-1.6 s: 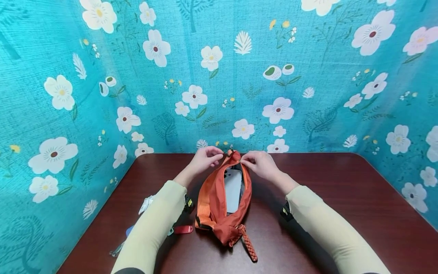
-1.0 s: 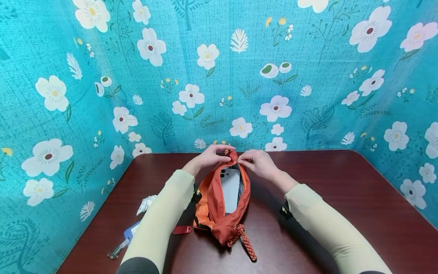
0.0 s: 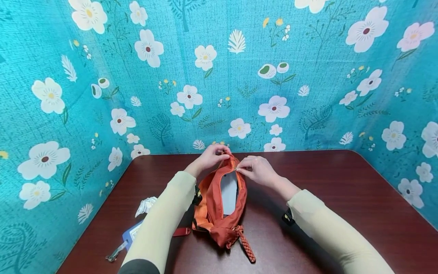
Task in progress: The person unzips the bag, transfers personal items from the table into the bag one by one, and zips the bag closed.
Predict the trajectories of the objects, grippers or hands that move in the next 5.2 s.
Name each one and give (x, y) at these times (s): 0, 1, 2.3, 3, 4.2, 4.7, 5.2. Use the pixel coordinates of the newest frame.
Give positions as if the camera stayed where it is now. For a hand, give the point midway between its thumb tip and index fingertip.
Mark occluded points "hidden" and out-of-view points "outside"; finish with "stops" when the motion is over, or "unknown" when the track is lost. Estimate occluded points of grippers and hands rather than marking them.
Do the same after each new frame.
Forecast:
left hand: (234, 155) (232, 155) (226, 157) (227, 181) (230, 202) stops
right hand: (240, 171) (238, 212) (238, 221) (235, 224) (231, 230) (231, 229) (237, 222)

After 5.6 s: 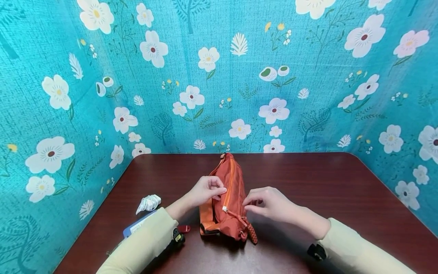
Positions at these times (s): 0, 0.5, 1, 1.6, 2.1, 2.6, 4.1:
orange zippered waist bag: (225, 199) (227, 198) (227, 198) (226, 197) (225, 197) (225, 197) (239, 199)
left hand: (229, 192) (230, 189) (230, 191) (228, 210) (225, 214) (227, 213) (232, 225)
right hand: (248, 210) (250, 216) (248, 216) (244, 214) (244, 210) (247, 200) (257, 153)

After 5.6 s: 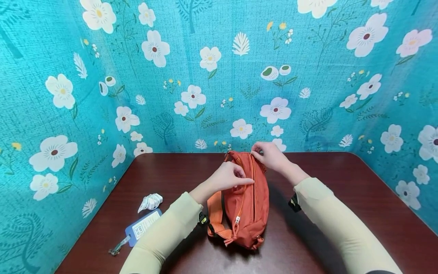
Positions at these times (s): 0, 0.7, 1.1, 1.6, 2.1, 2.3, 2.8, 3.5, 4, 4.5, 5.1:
left hand: (253, 183) (254, 189) (254, 190) (249, 187) (249, 186) (248, 186) (239, 188) (227, 191) (227, 191) (227, 193) (217, 189)
right hand: (255, 153) (254, 154) (255, 154) (259, 160) (261, 178) (263, 180) (271, 177) (275, 170) (274, 170) (266, 172) (265, 173)

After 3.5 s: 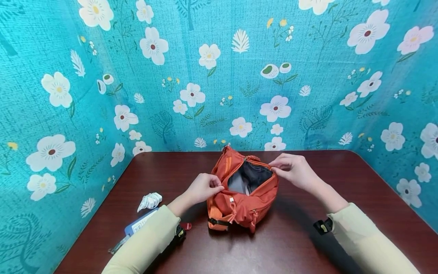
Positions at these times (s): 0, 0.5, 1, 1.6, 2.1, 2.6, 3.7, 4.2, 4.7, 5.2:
key with red tag: (186, 226) (186, 226) (186, 226) (186, 226) (186, 226) (179, 226) (181, 223) (189, 206) (203, 187) (217, 177)
left hand: (226, 189) (227, 190) (227, 192) (216, 188) (192, 207) (177, 225) (179, 222) (191, 201) (204, 182) (219, 171)
right hand: (275, 168) (273, 169) (266, 171) stops

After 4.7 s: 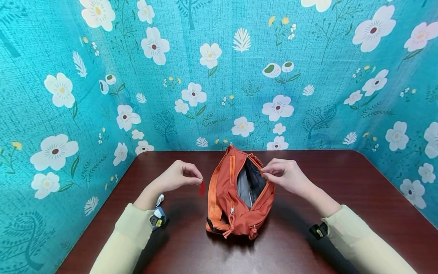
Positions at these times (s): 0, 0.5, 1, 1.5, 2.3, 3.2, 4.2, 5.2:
key with red tag: (203, 187) (217, 178) (234, 176) (248, 182) (251, 195) (251, 192) stops
left hand: (205, 182) (220, 171) (238, 169) (250, 175) (251, 191) (206, 191) (161, 192) (163, 199)

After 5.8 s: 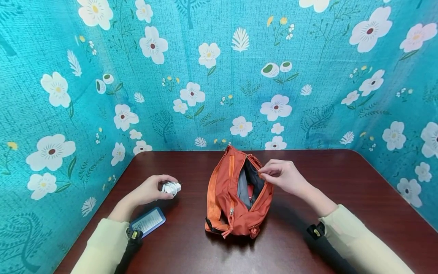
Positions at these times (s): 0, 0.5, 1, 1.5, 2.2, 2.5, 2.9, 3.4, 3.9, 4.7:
coiled white cable: (171, 188) (196, 184) (217, 179) (235, 182) (245, 190) (246, 191) (246, 192) (255, 199) stops
left hand: (179, 191) (205, 187) (226, 182) (244, 184) (253, 191) (254, 192) (255, 193) (253, 194) (249, 192) (210, 191)

